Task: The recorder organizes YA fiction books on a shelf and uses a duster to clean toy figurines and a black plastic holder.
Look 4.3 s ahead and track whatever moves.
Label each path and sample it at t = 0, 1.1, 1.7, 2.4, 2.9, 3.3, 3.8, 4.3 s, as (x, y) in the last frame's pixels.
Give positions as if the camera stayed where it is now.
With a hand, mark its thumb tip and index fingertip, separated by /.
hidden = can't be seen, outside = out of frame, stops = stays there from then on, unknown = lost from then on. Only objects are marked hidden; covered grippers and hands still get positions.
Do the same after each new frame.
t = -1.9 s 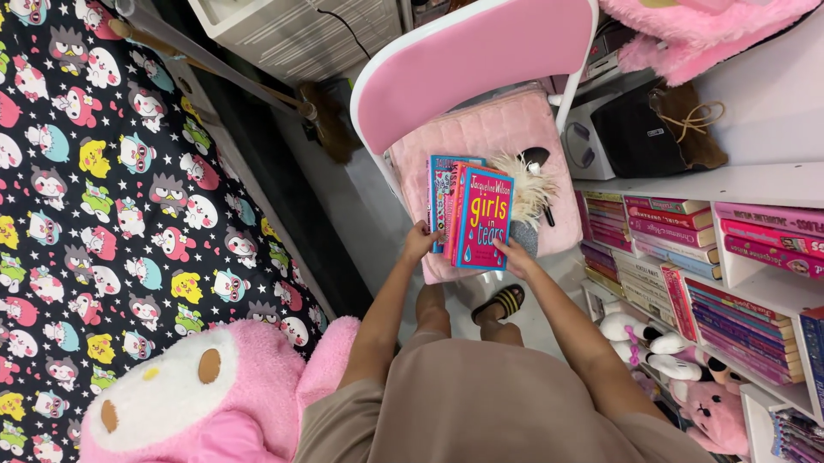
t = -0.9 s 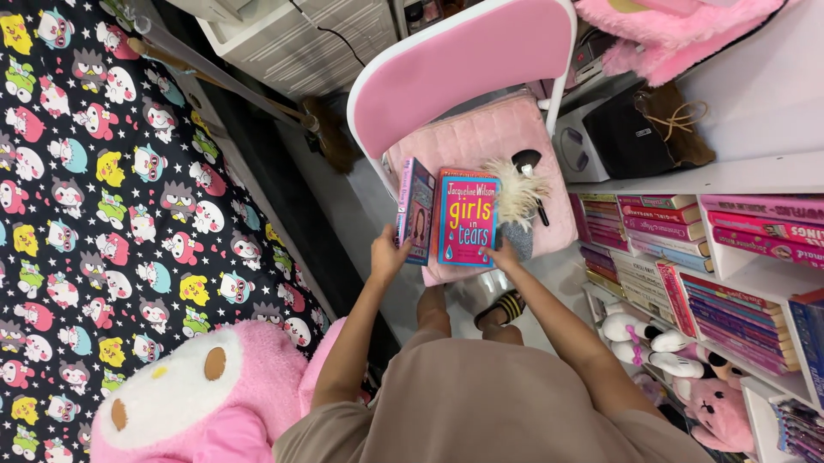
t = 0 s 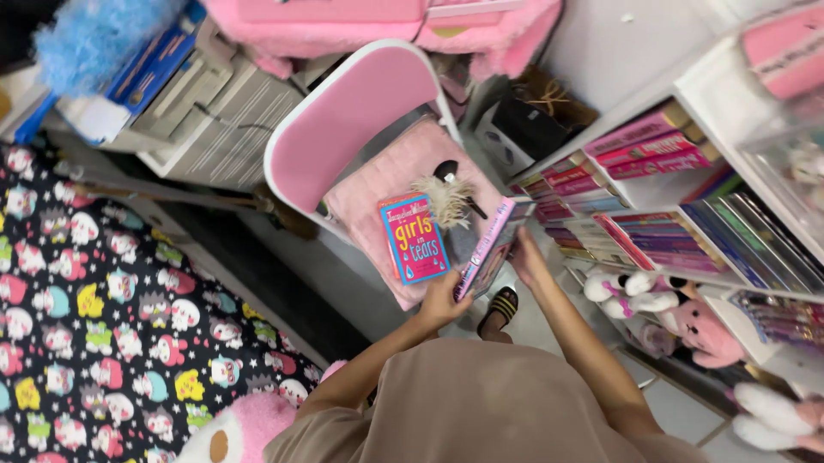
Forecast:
pink and blue 'Girls in Tears' book: (415, 240) (415, 240) (415, 240) (415, 240) (415, 240) (415, 240) (425, 264) (437, 265)
blue book with light pink spine: (491, 248) (717, 141) (704, 136) (679, 154) (690, 194) stops
red 'Kiss' book: hidden hidden hidden hidden hidden hidden (400, 224) (403, 264)
left hand: (471, 290)/(457, 283) (630, 174)/(637, 152) (632, 182)/(634, 160) (597, 202)/(603, 185) (478, 235)/(478, 221) (387, 256)/(377, 246) (388, 271)/(389, 265) (402, 274)/(408, 276)
right hand: (519, 228)/(507, 220) (629, 162)/(683, 150) (643, 151)/(677, 141) (607, 173)/(655, 162) (553, 220)/(604, 207) (472, 265)/(479, 237) (443, 286)/(452, 263) (446, 277)/(449, 274)

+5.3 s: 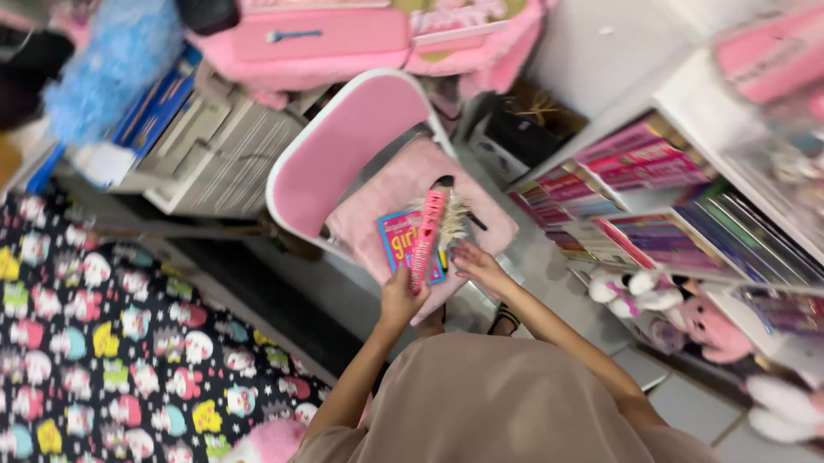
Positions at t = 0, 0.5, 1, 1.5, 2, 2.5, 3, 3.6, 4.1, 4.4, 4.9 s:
red 'Kiss' book: (429, 239) (634, 239) (657, 211) (665, 198) (667, 223) (672, 208) (692, 172) (704, 151) (697, 157) (690, 160) (697, 152)
left hand: (423, 278)/(409, 275) (564, 272)/(563, 259) (578, 265)/(585, 238) (582, 244)/(591, 224) (611, 215)/(630, 200) (641, 159)/(676, 141) (642, 159)/(671, 141) (652, 160)/(676, 142) (659, 163)/(703, 142) (671, 159)/(711, 140) (647, 169)/(692, 147)
right hand: (459, 258)/(453, 243) (589, 243)/(610, 233) (603, 234)/(626, 224) (606, 224)/(639, 212) (614, 242)/(640, 236) (616, 235)/(644, 224) (627, 197)/(663, 192) (639, 164)/(674, 153) (636, 152)/(657, 145) (630, 163)/(649, 157) (620, 175)/(659, 160)

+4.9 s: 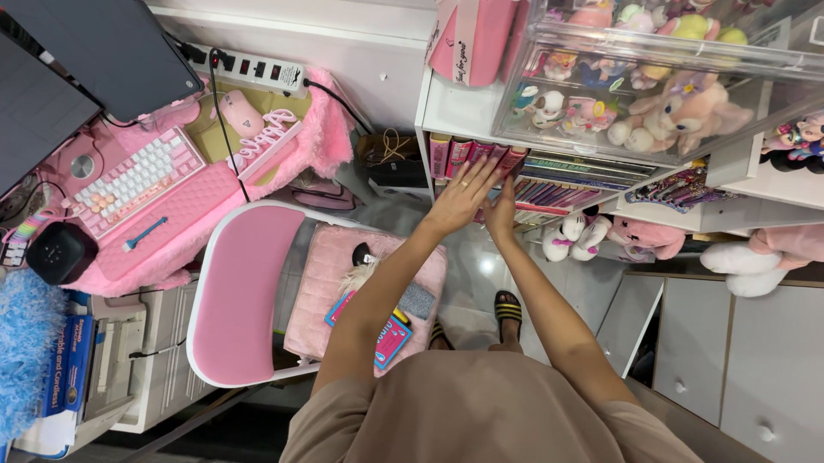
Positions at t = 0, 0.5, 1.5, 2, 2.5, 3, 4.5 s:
pink and blue 'Girls in Tears' book: (381, 334) (350, 344) (355, 388) (372, 386) (374, 403) (544, 336) (555, 241)
red 'Kiss' book: (511, 162) (525, 207) (525, 207) (525, 207) (525, 207) (525, 207) hidden
left hand: (482, 196)/(498, 166) (374, 343)/(368, 320) (379, 388)/(369, 383) (388, 384)/(379, 388) (387, 402)/(380, 392) (494, 342)/(492, 330) (508, 177)/(526, 145)
right hand: (484, 195)/(504, 169) (444, 296)/(449, 266) (421, 382)/(408, 360) (423, 385)/(421, 365) (426, 370)/(421, 356) (572, 275)/(545, 273) (535, 251)/(552, 225)

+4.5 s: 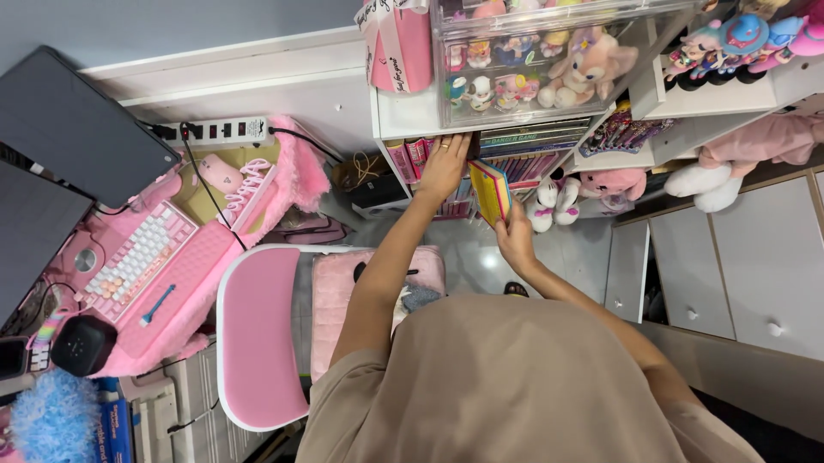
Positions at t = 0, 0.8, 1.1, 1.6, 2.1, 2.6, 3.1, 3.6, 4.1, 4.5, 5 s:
pink and blue 'Girls in Tears' book: (491, 193) (481, 151) (479, 150) (478, 154) (473, 151) stops
left hand: (461, 160)/(468, 128) (469, 182)/(471, 124) (473, 187)/(467, 121) (477, 180)/(464, 120) (471, 167)/(461, 123) (467, 164)/(461, 123) (459, 162)/(475, 123) (457, 164)/(470, 125) (434, 202)/(434, 168) (433, 188)/(416, 152) (457, 178)/(432, 149)
right hand: (499, 216)/(507, 190) (477, 159)/(484, 139) (470, 150)/(481, 137) (478, 181)/(480, 170) (465, 176)/(467, 172) (466, 161)/(471, 167) (467, 165)/(463, 164) (466, 175)/(460, 164) (461, 170)/(451, 153) (460, 169)/(454, 157) (452, 159)/(435, 130)

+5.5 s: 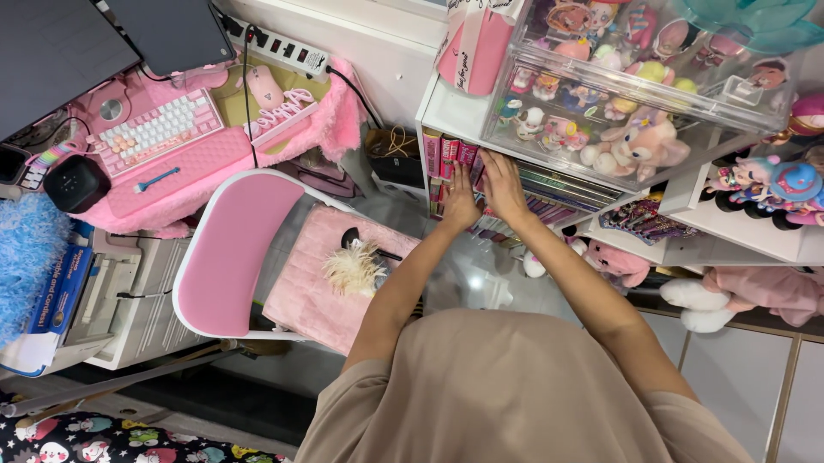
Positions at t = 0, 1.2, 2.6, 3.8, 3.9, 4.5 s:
feather duster with yellow handle: (353, 270) (353, 270) (310, 340) (517, 332) (553, 347) (610, 293)
left hand: (483, 200)/(462, 161) (396, 350)/(368, 332) (363, 380)/(355, 366) (449, 346)/(447, 327) (454, 344)/(453, 325) (486, 330)/(481, 312)
right hand: (485, 175)/(481, 148) (449, 311)/(431, 295) (371, 373)/(382, 355) (544, 325)/(543, 308) (557, 323)/(555, 308) (591, 295)/(588, 287)

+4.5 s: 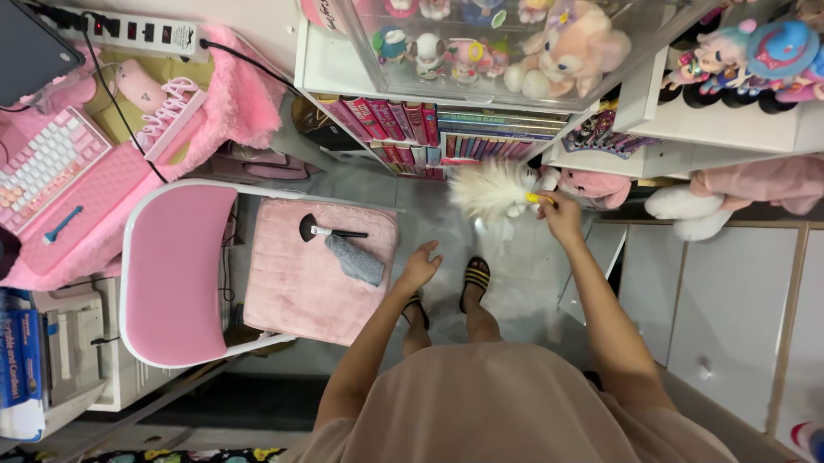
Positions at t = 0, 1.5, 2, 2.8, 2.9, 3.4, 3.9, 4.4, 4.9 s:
feather duster with yellow handle: (494, 190) (503, 194) (561, 225) (577, 219) (576, 219) (575, 221) (586, 221) (613, 238) (583, 246)
row of small figurines on a holder: (603, 135) hidden hidden (548, 148) (544, 149) (540, 153) (542, 166) (541, 170) (499, 212)
left hand: (444, 255)/(438, 239) (458, 203)/(462, 181) (531, 148)/(516, 128) (533, 153)/(521, 128) (534, 151)/(521, 128) (533, 157)/(523, 140) (524, 179)/(515, 159) (523, 182)/(515, 161) (483, 223)/(474, 202)
right hand: (539, 198)/(536, 191) (542, 234)/(544, 226) (573, 277)/(575, 271) (582, 275)/(582, 269) (582, 274)/(582, 268) (582, 275)/(582, 269) (584, 276)/(588, 265) (593, 290)/(598, 281) (562, 292)/(561, 283)

